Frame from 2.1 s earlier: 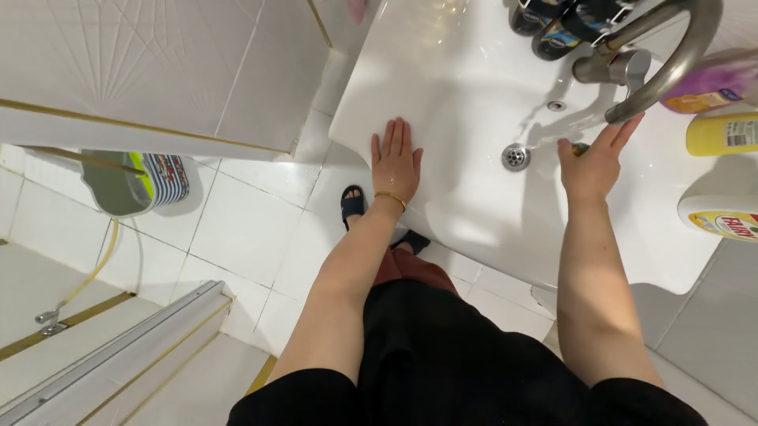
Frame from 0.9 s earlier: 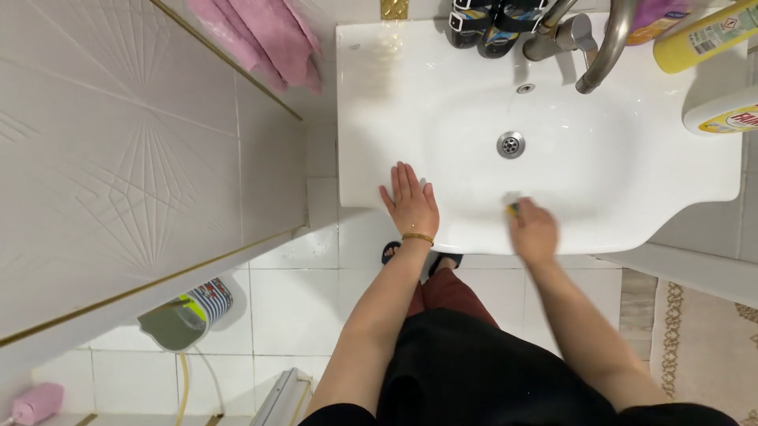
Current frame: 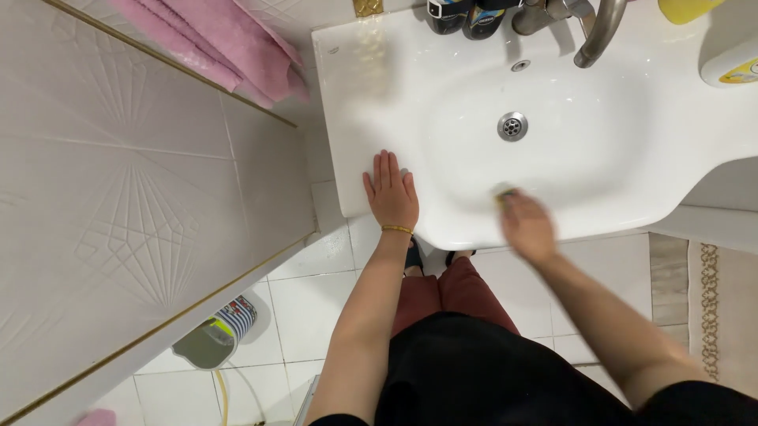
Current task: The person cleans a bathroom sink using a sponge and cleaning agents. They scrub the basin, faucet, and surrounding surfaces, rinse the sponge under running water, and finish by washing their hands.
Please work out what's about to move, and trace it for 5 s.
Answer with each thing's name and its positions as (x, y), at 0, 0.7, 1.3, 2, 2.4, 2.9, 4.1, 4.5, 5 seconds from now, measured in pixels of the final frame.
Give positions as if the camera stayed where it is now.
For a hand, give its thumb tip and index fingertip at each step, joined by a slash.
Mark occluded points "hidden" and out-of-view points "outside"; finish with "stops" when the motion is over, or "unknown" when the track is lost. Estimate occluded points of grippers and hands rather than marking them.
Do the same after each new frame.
yellow and green sponge: (506, 198) (331, 146) (408, 47) (498, 199) (587, 168) (671, 122) (471, 134) (347, 132) (406, 64)
left hand: (409, 174)/(393, 155) (347, 203)/(343, 179) (349, 216)/(346, 193) (411, 163)/(394, 144) (410, 165)/(386, 145) (417, 162)/(390, 140) (415, 159)/(390, 140) (349, 155)/(332, 138) (355, 149)/(338, 128)
right hand: (501, 211)/(503, 195) (338, 167)/(317, 150) (385, 75)/(404, 44) (487, 221)/(489, 198) (592, 182)/(587, 164) (622, 132)/(675, 112) (474, 150)/(466, 122) (360, 157)/(344, 145) (393, 91)/(398, 61)

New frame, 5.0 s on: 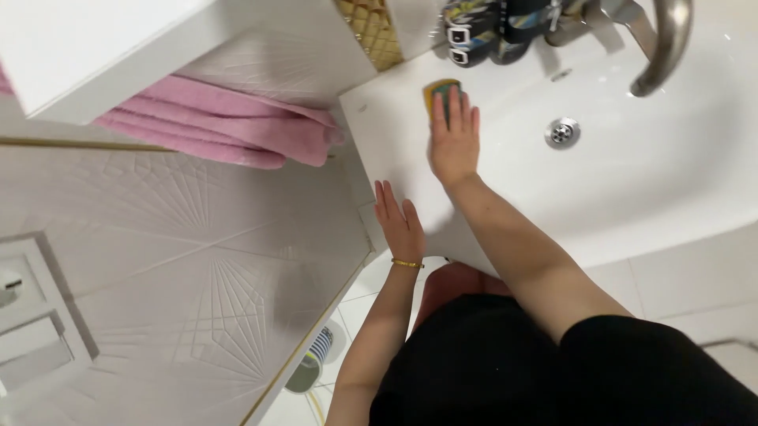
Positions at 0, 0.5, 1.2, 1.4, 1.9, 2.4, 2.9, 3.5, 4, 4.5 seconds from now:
yellow and green sponge: (442, 96) (541, 225) (550, 251) (678, 186) (737, 196) (596, 246) (481, 287) (590, 261) (672, 188) (549, 235)
left hand: (406, 199)/(386, 179) (437, 190)/(418, 166) (429, 189)/(410, 166) (428, 190)/(408, 168) (434, 188)/(413, 165) (457, 182)/(429, 158) stops
right hand: (433, 125)/(433, 97) (545, 245)/(536, 228) (551, 266)/(548, 259) (671, 210)/(670, 205) (731, 203)/(733, 190) (597, 206)/(571, 193) (492, 261)/(470, 259) (581, 274)/(588, 257) (671, 202)/(669, 189) (561, 243)/(560, 224)

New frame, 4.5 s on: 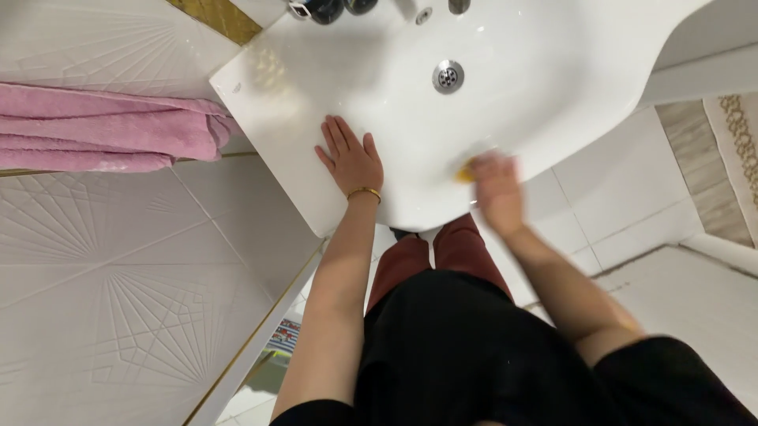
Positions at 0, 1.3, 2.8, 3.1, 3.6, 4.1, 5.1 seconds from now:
yellow and green sponge: (469, 172) (417, 146) (418, 59) (386, 120) (541, 101) (554, 73) (586, 3)
right hand: (482, 177)/(476, 158) (415, 149)/(419, 142) (418, 49)/(424, 45) (385, 128)/(388, 122) (546, 108)/(537, 107) (493, 8)/(492, 15) (595, 21)/(578, 14)

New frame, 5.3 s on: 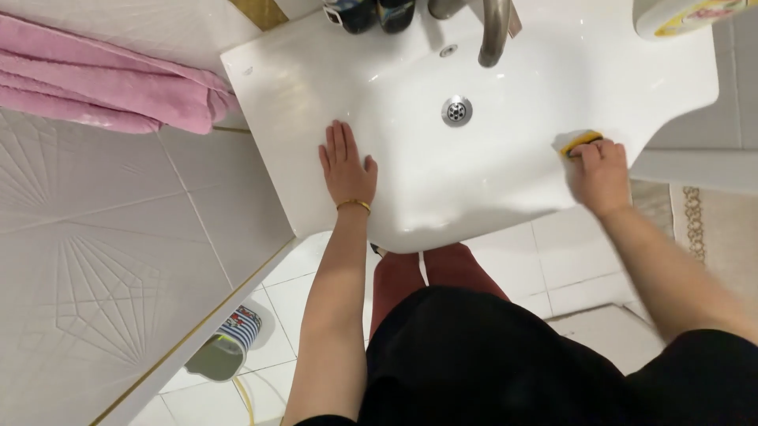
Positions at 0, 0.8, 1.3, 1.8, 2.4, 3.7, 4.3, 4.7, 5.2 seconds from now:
yellow and green sponge: (580, 144) (532, 138) (507, 134) (422, 195) (387, 208) (291, 122) (251, 42) (348, 194) (329, 85)
left hand: (368, 160)/(345, 127) (372, 161)/(350, 129) (372, 160)/(350, 126) (370, 157)/(349, 124) (369, 149)/(349, 122) (308, 190)/(298, 166) (303, 198)/(286, 163) (306, 190)/(296, 166) (324, 186)/(308, 163)
right hand: (581, 166)/(575, 155) (538, 148)/(543, 144) (506, 145)/(510, 144) (433, 192)/(437, 190) (395, 210)/(395, 204) (297, 126)/(290, 126) (265, 51)/(240, 37) (351, 202)/(339, 197) (329, 98)/(316, 92)

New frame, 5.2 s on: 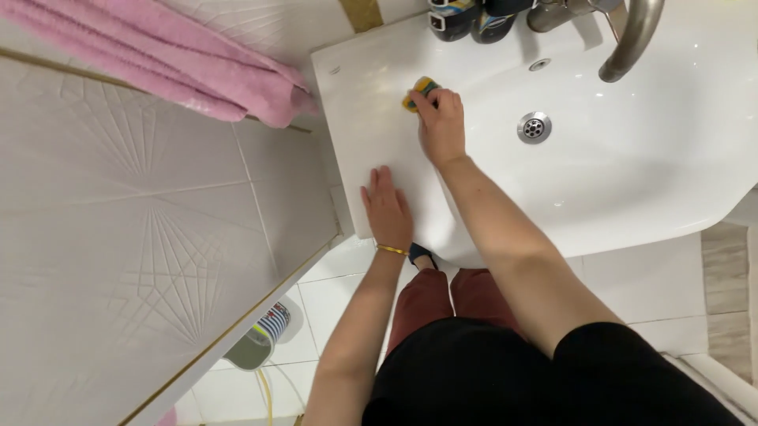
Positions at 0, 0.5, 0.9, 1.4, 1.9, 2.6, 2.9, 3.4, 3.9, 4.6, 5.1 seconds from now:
yellow and green sponge: (420, 93) (557, 59) (534, 75) (458, 116) (583, 173) (594, 81) (553, 170) (627, 185) (510, 230) (622, 86) (622, 73)
metal faucet lever: (616, 18) (616, 18) (616, 18) (616, 18) (616, 18) (616, 18) (616, 18) (616, 18) (616, 18) (616, 18) (635, 6)
left hand: (395, 192)/(384, 168) (417, 186)/(403, 163) (414, 190)/(403, 167) (414, 187)/(403, 164) (411, 193)/(400, 170) (410, 188)/(401, 164) (410, 187)/(402, 164) (414, 189)/(402, 168) (414, 189)/(401, 167) (438, 187)/(405, 170) (438, 186)/(406, 171)
right hand: (418, 106)/(406, 99) (535, 69)/(552, 53) (537, 80)/(546, 72) (459, 123)/(460, 114) (572, 182)/(568, 172) (574, 99)/(582, 90) (557, 171)/(558, 173) (613, 197)/(613, 191) (511, 242)/(509, 227) (639, 64)/(658, 49) (643, 37)/outside

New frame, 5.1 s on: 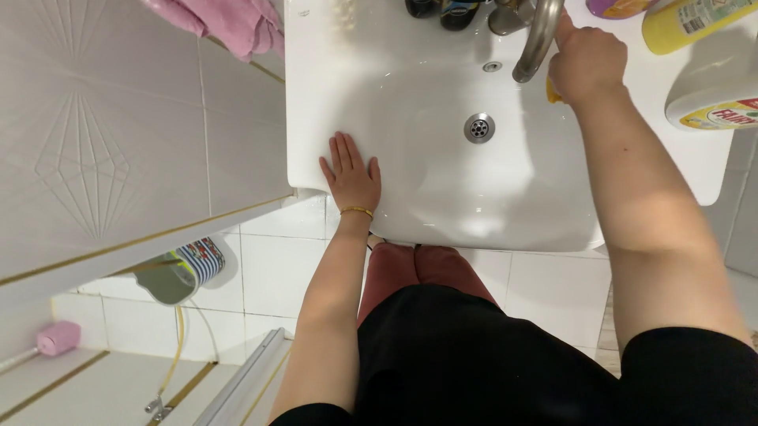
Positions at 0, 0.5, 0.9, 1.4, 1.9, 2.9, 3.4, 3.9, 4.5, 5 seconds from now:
yellow and green sponge: (553, 90) (498, 105) (489, 93) (507, 79) (488, 109) (500, 85) (496, 133) (493, 166) (552, 80) (418, 168)
metal faucet lever: (565, 24) (538, 48) stops
left hand: (373, 160)/(344, 137) (375, 161)/(348, 139) (374, 160)/(344, 139) (374, 160)/(345, 139) (373, 160)/(344, 138) (373, 160)/(344, 139) (376, 160)/(350, 138) (376, 159)/(351, 137) (376, 159)/(348, 137) (356, 157)/(342, 137)
right hand: (573, 59)/(561, 14) (527, 91)/(503, 82) (498, 88)/(491, 66) (493, 64)/(504, 45) (498, 66)/(498, 83) (486, 70)/(487, 72) (495, 109)/(490, 144) (493, 135)/(493, 151) (558, 104)/(572, 43) (404, 177)/(421, 170)

